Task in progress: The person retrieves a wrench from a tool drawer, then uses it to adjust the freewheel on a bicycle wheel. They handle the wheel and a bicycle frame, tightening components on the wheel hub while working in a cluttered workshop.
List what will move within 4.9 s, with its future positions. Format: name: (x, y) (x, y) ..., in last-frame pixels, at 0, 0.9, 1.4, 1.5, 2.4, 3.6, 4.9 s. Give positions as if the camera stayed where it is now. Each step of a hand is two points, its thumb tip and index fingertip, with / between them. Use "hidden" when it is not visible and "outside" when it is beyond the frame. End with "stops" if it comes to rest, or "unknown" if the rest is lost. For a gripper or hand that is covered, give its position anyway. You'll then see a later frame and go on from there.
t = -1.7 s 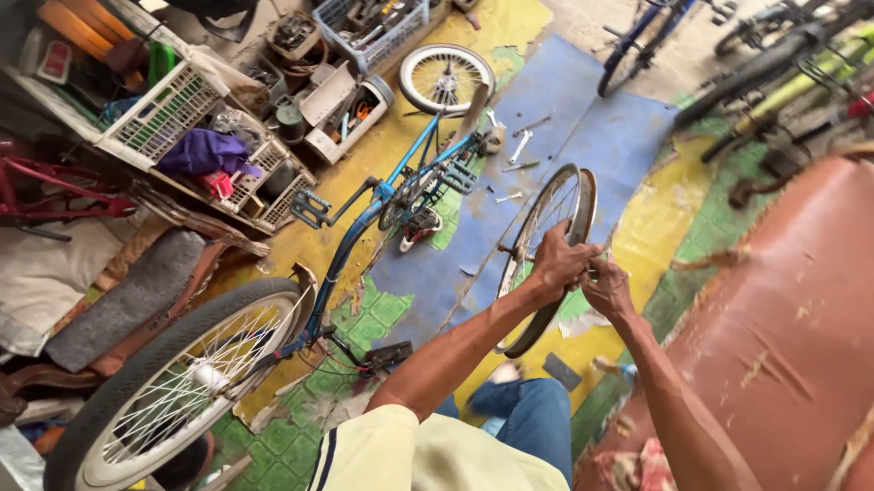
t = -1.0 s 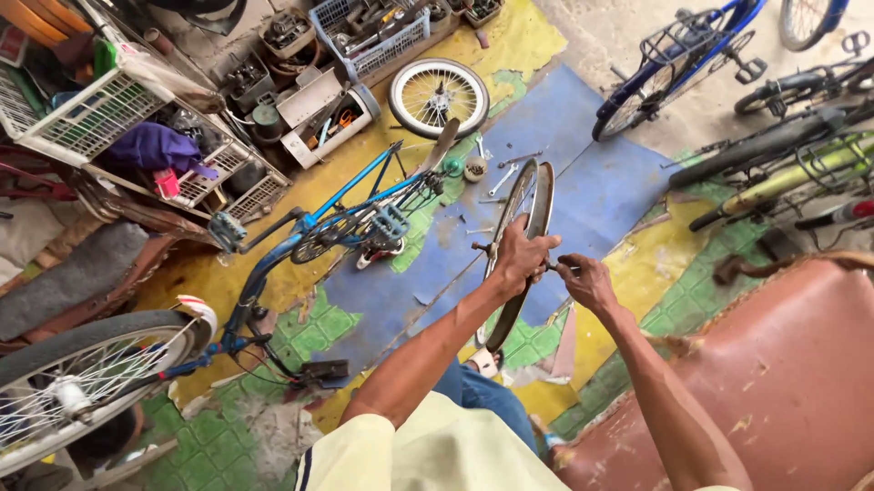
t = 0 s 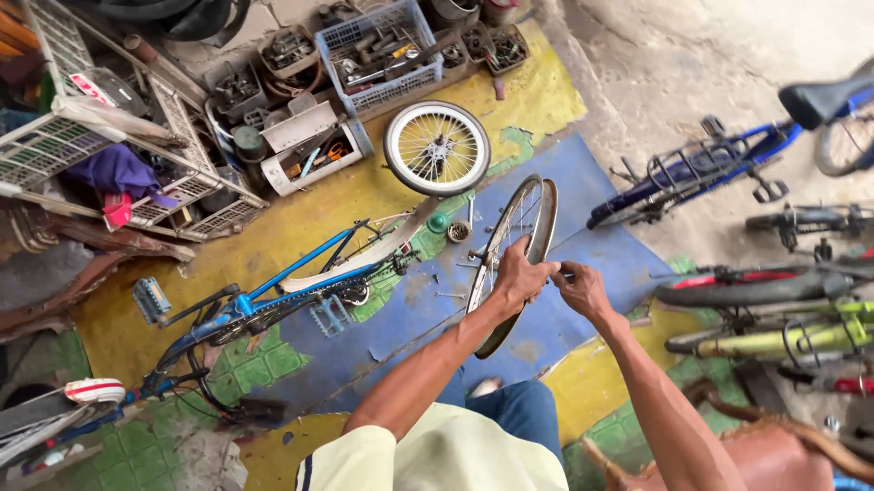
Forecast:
bare spoked wheel with freewheel: (512, 263) (530, 203) (501, 181) (496, 180) (448, 126) (461, 93) (506, 166)
left hand: (558, 265)/(543, 254) (560, 185)/(515, 177) (538, 163)/(510, 155) (531, 162)/(504, 154) (467, 98)/(447, 100) (483, 58)/(466, 79) (511, 153)/(506, 163)
right hand: (552, 270)/(559, 270) (568, 192)/(566, 188) (535, 170)/(530, 169) (530, 170)/(526, 168) (488, 99)/(486, 99) (472, 44)/(467, 49) (401, 107)/(398, 108)

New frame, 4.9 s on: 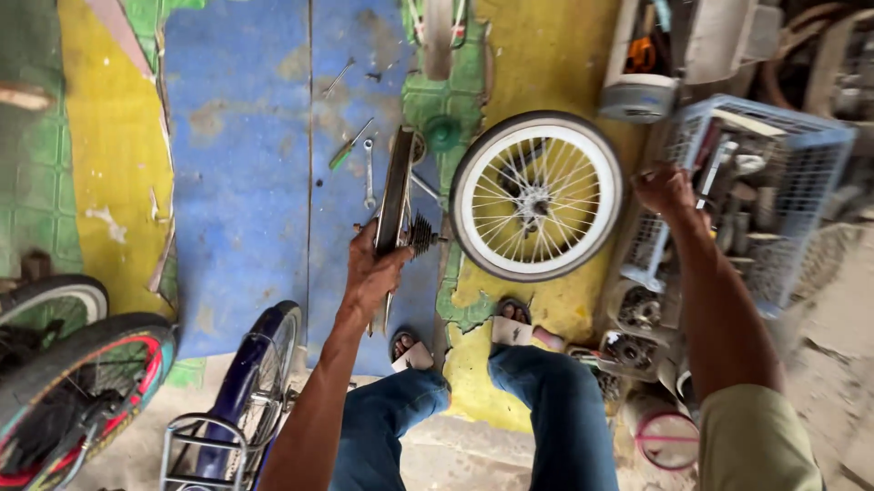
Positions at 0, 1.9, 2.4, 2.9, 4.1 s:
bare spoked wheel with freewheel: (396, 229) (378, 235) (385, 230) (385, 229) (370, 247)
left hand: (410, 250)/(402, 233) (389, 211)/(384, 210) (393, 212)/(390, 208) (393, 211)/(388, 209) (383, 212)/(375, 212)

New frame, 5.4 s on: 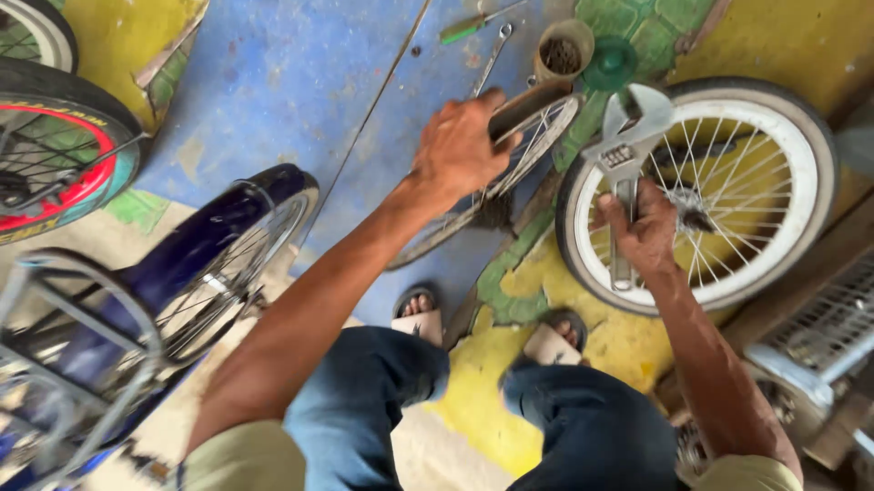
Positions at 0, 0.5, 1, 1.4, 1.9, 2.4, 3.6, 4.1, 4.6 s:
bare spoked wheel with freewheel: (485, 180) (497, 182) (491, 181) (458, 190) (448, 219) (451, 241) (447, 231) stops
large adjustable wrench: (624, 184) (620, 295) (548, 328) (508, 317) (517, 256) (534, 252) (511, 296) (511, 323) (571, 341)
left hand: (515, 137)/(501, 115) (528, 162)/(524, 117) (500, 127)/(481, 103) (473, 99)/(451, 82) (453, 122)/(437, 112) (423, 145)/(395, 145) (459, 219)/(443, 204) (464, 214)/(443, 196) (469, 202)/(448, 190)
right hand: (603, 192)/(609, 193) (609, 260)/(609, 286) (543, 296)/(539, 322) (511, 272)/(503, 295) (508, 212)/(521, 211) (500, 230)/(517, 241) (502, 269)/(502, 285) (498, 295)/(503, 317) (548, 323)/(560, 349)

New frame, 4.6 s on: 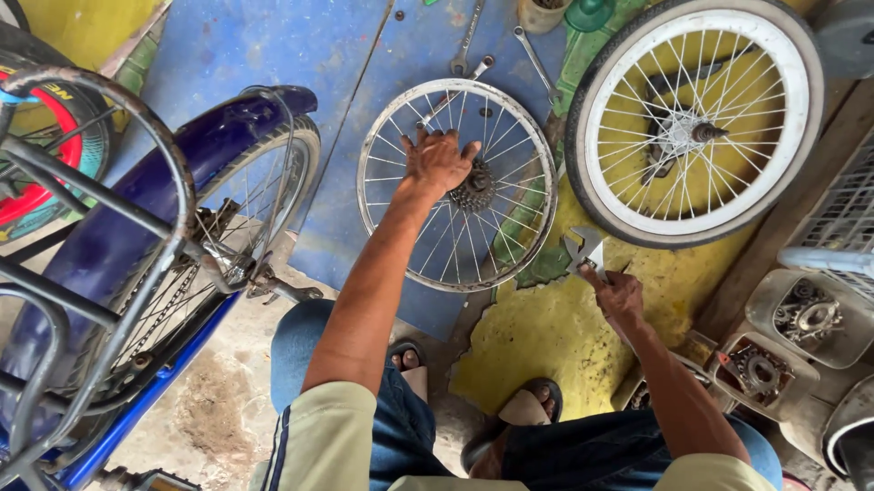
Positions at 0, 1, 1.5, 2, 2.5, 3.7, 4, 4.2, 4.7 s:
large adjustable wrench: (604, 284) (597, 305) stops
dark blue folding bicycle with rear rack: (137, 286) (137, 286) (137, 286) (137, 286) outside outside outside outside outside
left hand: (480, 143)/(453, 142) (526, 198)/(497, 199) (337, 317)/(330, 309) outside unknown
right hand: (578, 266)/(594, 294) (560, 245)/(581, 247) (409, 214)/(427, 202) outside outside outside outside outside outside

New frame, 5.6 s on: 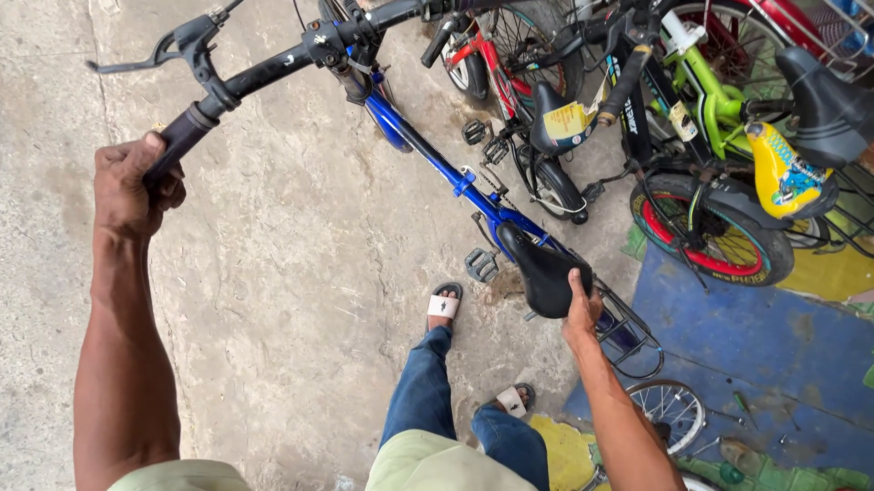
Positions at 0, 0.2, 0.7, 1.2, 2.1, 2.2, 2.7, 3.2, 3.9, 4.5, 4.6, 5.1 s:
dark blue folding bicycle with rear rack: (467, 188) (467, 190) (459, 187) (453, 187) (447, 160) (448, 154) (454, 135) (449, 123) (445, 160) (465, 169) (430, 149) (430, 149)
left hand: (155, 136)/(173, 175) (159, 142)/(177, 180) (161, 136)/(175, 175) (154, 147)/(168, 184) (125, 40)/(127, 80) (123, 19)/(124, 63) (150, 59)/(167, 104) (175, 88)/(199, 123) (204, 184)/(242, 208) (266, 204)/(304, 207) (272, 218)/(313, 210) (569, 321)/(565, 327)
right hand: (576, 263)/(578, 263) (578, 265)/(581, 265) (574, 256)/(575, 256) (566, 259)/(571, 261) (558, 241)/(558, 241) (557, 236)/(556, 237) (558, 209)/(550, 214) (556, 185)/(544, 189) (543, 220)/(538, 228) (577, 286)/(569, 289) (591, 315)/(580, 319) (690, 486)/(664, 479)

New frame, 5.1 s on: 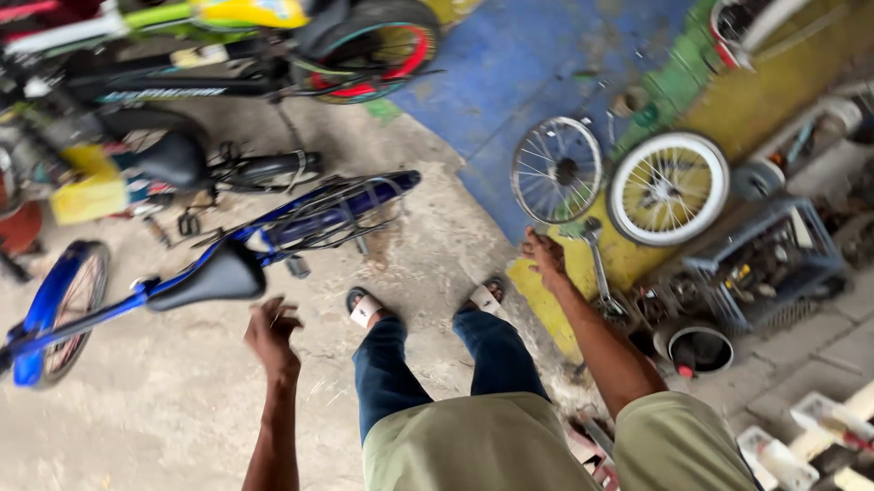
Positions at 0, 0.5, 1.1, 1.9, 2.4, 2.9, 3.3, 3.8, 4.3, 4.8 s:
large adjustable wrench: (598, 266) (598, 266) (598, 266) (598, 266) (598, 266) (600, 254) (607, 245) (580, 225) (574, 220) (566, 222)
left hand: (248, 296)/(281, 288) (511, 160)/(510, 177) (606, 131)/(587, 154) (585, 133)/(567, 142) (579, 132)/(556, 113) (553, 133)/(532, 120) (554, 137)/(540, 116) (577, 169)/(582, 165) (576, 173)/(581, 170) (578, 176)/(581, 174)
right hand: (522, 218)/(521, 231) (656, 221)/(640, 230) (671, 216)/(652, 226) (618, 185)/(610, 194) (623, 192)/(626, 194) (585, 248)/(593, 243) (596, 235)/(597, 242) (581, 198)/(575, 211) (577, 196)/(571, 208) (570, 195)/(567, 209)

